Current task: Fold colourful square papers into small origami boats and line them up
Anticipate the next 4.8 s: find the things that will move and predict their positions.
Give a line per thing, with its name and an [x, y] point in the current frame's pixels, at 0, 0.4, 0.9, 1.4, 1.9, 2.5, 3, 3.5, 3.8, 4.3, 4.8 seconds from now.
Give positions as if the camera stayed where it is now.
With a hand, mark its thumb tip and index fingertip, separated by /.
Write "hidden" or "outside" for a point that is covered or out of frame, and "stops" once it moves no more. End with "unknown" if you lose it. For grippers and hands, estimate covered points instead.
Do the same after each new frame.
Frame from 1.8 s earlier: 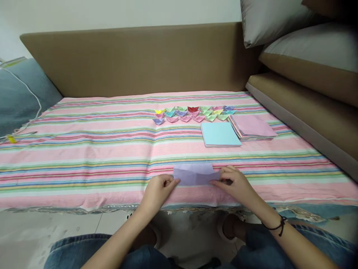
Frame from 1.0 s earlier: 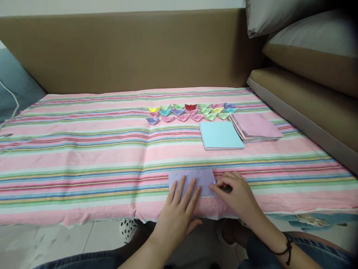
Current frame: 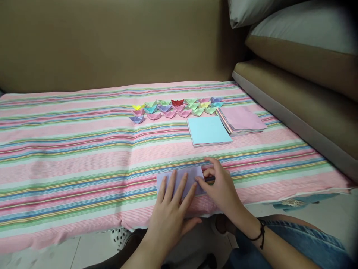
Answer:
right hand: [199, 176]/[203, 159] [200, 176]/[203, 160] [200, 176]/[204, 161] [203, 177]/[199, 176] [208, 201]/[196, 195] [217, 196]/[210, 195] [200, 184]/[187, 181] [194, 186]/[187, 182] [193, 190]/[188, 182] [193, 190]/[189, 184] [191, 193]/[191, 181]

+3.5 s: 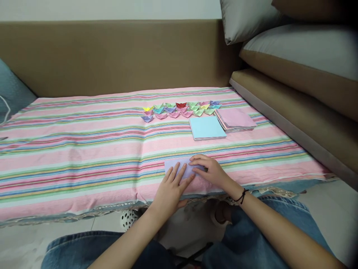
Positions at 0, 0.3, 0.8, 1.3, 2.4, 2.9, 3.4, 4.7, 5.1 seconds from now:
lavender origami paper: [184, 167] [184, 167] [185, 168] [185, 168] [186, 168] [180, 168] [179, 169] [175, 165] [175, 164]
left hand: [187, 198]/[196, 174] [184, 197]/[189, 177] [171, 192]/[172, 182] [171, 189]/[171, 185] [171, 176]/[172, 173] [163, 171]/[158, 157] [183, 183]/[184, 176] [179, 175]/[175, 167] [177, 172]/[173, 165]
right hand: [193, 168]/[188, 165] [193, 171]/[189, 165] [193, 172]/[190, 167] [192, 174]/[191, 164] [195, 168]/[192, 155] [198, 167]/[196, 152] [193, 177]/[189, 170] [194, 171]/[195, 173] [192, 166]/[198, 171]

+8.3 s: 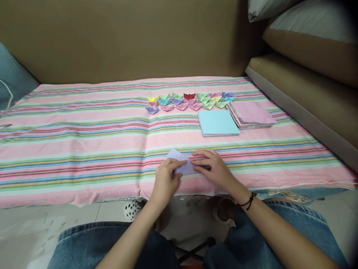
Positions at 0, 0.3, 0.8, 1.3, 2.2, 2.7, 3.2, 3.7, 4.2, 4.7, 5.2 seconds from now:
lavender origami paper: [180, 161] [179, 161] [179, 161] [178, 163] [180, 165] [183, 196] [186, 185] [188, 187] [193, 177] [184, 156] [190, 162]
left hand: [179, 173]/[187, 161] [184, 185]/[194, 175] [197, 190]/[196, 174] [186, 187]/[181, 179] [184, 173]/[185, 174] [191, 177]/[193, 179] [188, 175]/[189, 179] [191, 175]/[192, 179] [186, 166]/[186, 171] [167, 159]/[172, 160] [187, 168]/[178, 159]
right hand: [195, 166]/[189, 163] [194, 166]/[190, 162] [194, 167]/[189, 163] [194, 167]/[189, 162] [194, 170]/[190, 173] [196, 176]/[194, 181] [201, 171]/[201, 176] [204, 172]/[205, 176] [214, 161]/[212, 165] [227, 152]/[221, 158] [200, 172]/[194, 159]

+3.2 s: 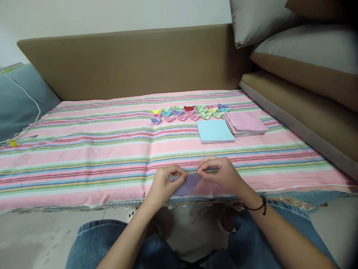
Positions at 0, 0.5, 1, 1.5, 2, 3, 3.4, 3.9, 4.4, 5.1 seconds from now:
lavender origami paper: [186, 185] [188, 186] [191, 177] [183, 159] [189, 165] [194, 168] [187, 173] [187, 173] [186, 170] [184, 168]
left hand: [187, 175]/[188, 180] [190, 176]/[191, 180] [185, 168]/[186, 172] [170, 161]/[173, 162] [186, 169]/[178, 162] [181, 172]/[186, 167] [173, 185]/[184, 178] [181, 177]/[182, 165] [183, 178]/[186, 178] [183, 177]/[183, 172]
right hand: [199, 173]/[199, 176] [202, 173]/[202, 177] [209, 163]/[208, 166] [219, 155]/[215, 160] [197, 172]/[193, 162] [206, 161]/[200, 158] [199, 193]/[191, 175] [199, 185]/[192, 176] [199, 172]/[194, 173] [195, 167]/[199, 169]

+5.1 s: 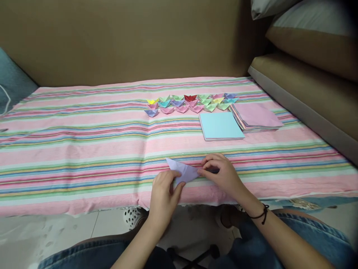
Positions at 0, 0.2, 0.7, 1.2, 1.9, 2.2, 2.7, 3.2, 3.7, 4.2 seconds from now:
left hand: [182, 182]/[182, 177] [183, 183]/[187, 171] [183, 181]/[181, 171] [183, 180]/[189, 170] stops
right hand: [198, 170]/[202, 173] [197, 169]/[202, 172] [196, 171]/[202, 175] [193, 168]/[201, 173] [193, 168]/[202, 172] [192, 172]/[202, 168] [209, 167]/[209, 162] [192, 176]/[190, 172] [189, 179]/[192, 170] [210, 168]/[204, 162]

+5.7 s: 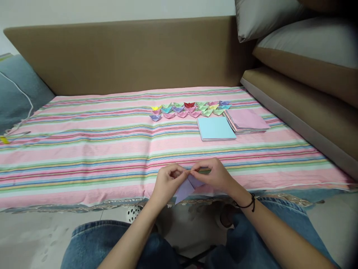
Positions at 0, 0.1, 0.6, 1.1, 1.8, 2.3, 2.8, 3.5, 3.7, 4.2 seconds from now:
lavender origami paper: [187, 185] [185, 183] [182, 171] [187, 183] [187, 169] [191, 162] [190, 163] [196, 165] [200, 166] [203, 173]
left hand: [190, 171]/[188, 176] [187, 169]/[185, 173] [175, 161]/[174, 167] [192, 173]/[190, 175] [184, 164]/[176, 161] [194, 173]/[188, 162] [192, 170]/[189, 161] [190, 172]/[193, 161] [189, 171]/[190, 159] [189, 174]/[189, 171]
right hand: [194, 172]/[192, 177] [196, 170]/[195, 175] [204, 158]/[202, 155] [194, 173]/[192, 177] [193, 169]/[188, 166] [194, 165]/[190, 162] [192, 166]/[189, 163] [193, 166]/[191, 159] [195, 166]/[193, 161] [195, 170]/[193, 173]

